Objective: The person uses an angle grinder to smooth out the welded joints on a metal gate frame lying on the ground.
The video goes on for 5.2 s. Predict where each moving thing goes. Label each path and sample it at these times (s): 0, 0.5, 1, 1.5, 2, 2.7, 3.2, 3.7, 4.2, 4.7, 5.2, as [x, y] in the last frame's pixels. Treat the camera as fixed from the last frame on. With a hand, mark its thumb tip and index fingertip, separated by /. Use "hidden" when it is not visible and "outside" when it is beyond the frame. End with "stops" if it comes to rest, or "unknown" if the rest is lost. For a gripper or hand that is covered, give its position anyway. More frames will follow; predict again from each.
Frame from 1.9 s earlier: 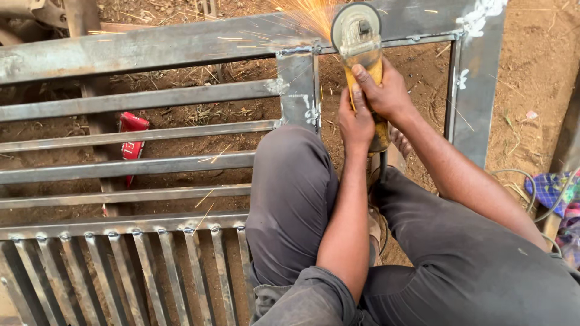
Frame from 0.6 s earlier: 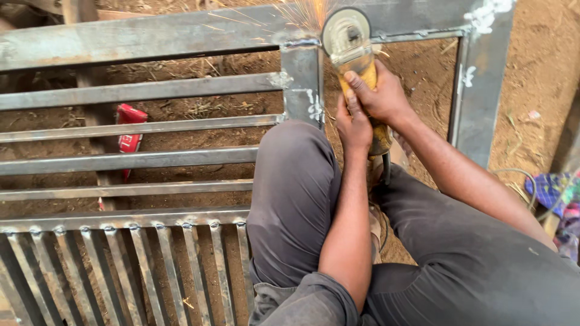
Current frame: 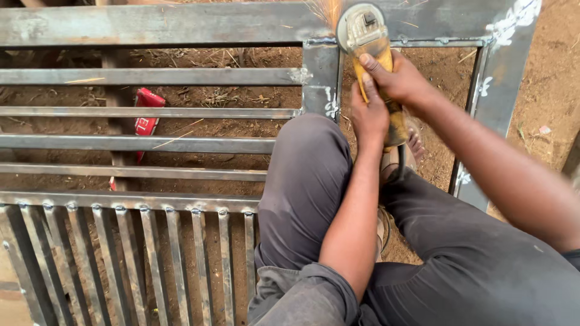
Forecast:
yellow angle grinder: [373, 62] [345, 72] [364, 58] [366, 63] [364, 64] [368, 65] [367, 67] [353, 72] [365, 67] [368, 59] [365, 62]
left hand: [368, 79]/[367, 80] [342, 80]/[346, 83] [348, 75]/[363, 72] [351, 82]/[362, 81] [346, 83]/[364, 84] [350, 83]/[368, 87] [348, 84]/[369, 87] [341, 92]/[359, 83] [351, 85]/[366, 83] [349, 80]/[366, 79] [346, 86]/[363, 80]
right hand: [363, 60]/[370, 62] [331, 69]/[342, 74] [341, 64]/[371, 60] [346, 73]/[358, 61] [342, 76]/[365, 57] [349, 75]/[367, 56] [348, 76]/[367, 57] [335, 85]/[360, 59] [345, 77]/[369, 56] [344, 74]/[372, 53] [346, 74]/[372, 52]

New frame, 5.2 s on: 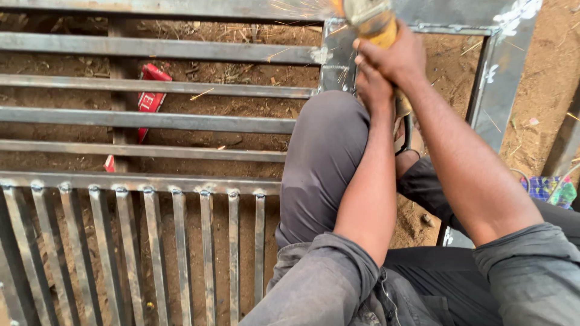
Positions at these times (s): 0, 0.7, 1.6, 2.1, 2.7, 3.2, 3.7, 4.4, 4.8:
left hand: [359, 57]/[372, 55] [362, 55]/[377, 56] [365, 53]/[378, 55] [365, 51]/[378, 54] [364, 53]/[377, 54] [366, 57]/[380, 59] [359, 58]/[376, 58] [365, 49]/[377, 50] [369, 50]/[384, 54]

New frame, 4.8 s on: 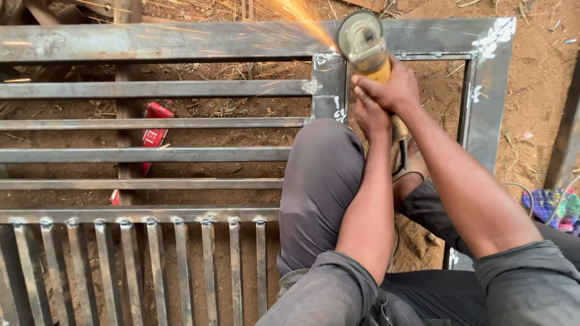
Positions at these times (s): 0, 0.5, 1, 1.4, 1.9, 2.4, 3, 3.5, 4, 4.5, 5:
yellow angle grinder: [375, 71] [376, 72] [371, 78] [379, 73] [374, 73] [372, 75] [371, 77] [367, 78] [362, 77] [357, 77] [351, 76]
left hand: [360, 86]/[375, 87] [363, 88]/[374, 88] [358, 91]/[376, 91] [358, 92]/[379, 95] [358, 89]/[373, 93] [356, 91]/[370, 93] [355, 93]/[366, 94] [352, 95]/[363, 93] [346, 96]/[361, 95] [342, 95]/[356, 93] [338, 94]/[355, 95]
right hand: [359, 78]/[381, 59] [360, 79]/[382, 62] [357, 83]/[380, 65] [358, 84]/[382, 68] [356, 83]/[376, 65] [356, 84]/[370, 66] [353, 87]/[367, 68] [351, 86]/[370, 67] [345, 88]/[364, 68] [340, 87]/[360, 65] [336, 89]/[352, 67]

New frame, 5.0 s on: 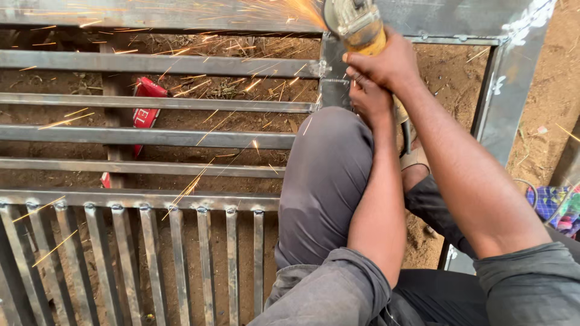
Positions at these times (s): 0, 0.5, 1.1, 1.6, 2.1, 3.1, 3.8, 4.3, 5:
yellow angle grinder: [368, 43] [366, 41] [365, 42] [359, 43] [360, 45] [357, 42] [358, 38] [355, 37] [356, 42]
right hand: [350, 58]/[369, 33] [347, 57]/[367, 33] [347, 58]/[366, 34] [343, 60]/[365, 31] [341, 59]/[361, 33] [340, 60]/[361, 33] [340, 57]/[361, 28] stops

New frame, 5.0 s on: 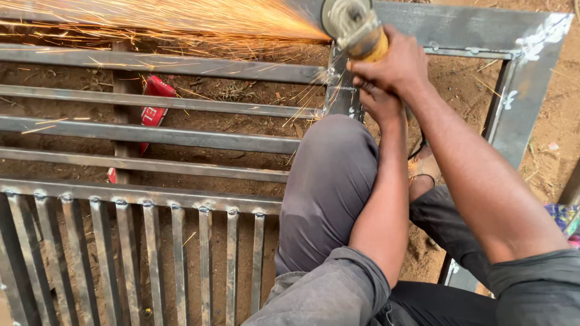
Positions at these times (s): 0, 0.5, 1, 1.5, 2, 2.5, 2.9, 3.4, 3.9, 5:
yellow angle grinder: [371, 49] [369, 48] [369, 48] [376, 44] [380, 47] [382, 49] [382, 52] [390, 59] [397, 58] [398, 63]
left hand: [357, 75]/[377, 65] [359, 75]/[376, 61] [359, 78]/[377, 62] [363, 80]/[380, 62] [367, 77]/[383, 64] [369, 77]/[385, 69] [371, 78]/[387, 69] [378, 80]/[389, 71] [384, 82]/[395, 77] [385, 84]/[402, 79]
right hand: [354, 65]/[376, 35] [353, 64]/[376, 32] [352, 68]/[374, 34] [357, 66]/[381, 36] [360, 65]/[385, 37] [362, 67]/[387, 38] [365, 66]/[392, 40] [371, 70]/[397, 43] [376, 72]/[401, 49] [381, 74]/[411, 50]

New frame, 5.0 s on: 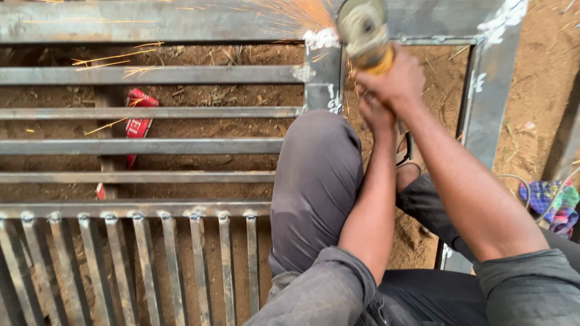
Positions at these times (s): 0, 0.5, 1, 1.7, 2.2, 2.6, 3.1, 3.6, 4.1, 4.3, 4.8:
yellow angle grinder: [375, 61] [380, 61] [379, 60] [393, 56] [445, 59] [445, 52] [445, 51] [443, 53] [437, 52] [432, 53] [437, 49]
left hand: [363, 81]/[381, 76] [364, 85]/[383, 81] [363, 83]/[383, 77] [376, 79]/[395, 75] [419, 70]/[425, 81] [419, 64]/[422, 73] [421, 62]/[421, 72] [421, 64]/[419, 73] [416, 68]/[415, 76] [413, 66]/[416, 77] [419, 62]/[422, 70]
right hand: [359, 72]/[387, 48] [360, 71]/[388, 53] [360, 70]/[387, 52] [377, 66]/[408, 48] [425, 56]/[454, 52] [424, 50]/[448, 47] [424, 51]/[444, 45] [423, 53]/[442, 48] [416, 55]/[436, 49] [415, 54]/[440, 48] [422, 48]/[447, 44]

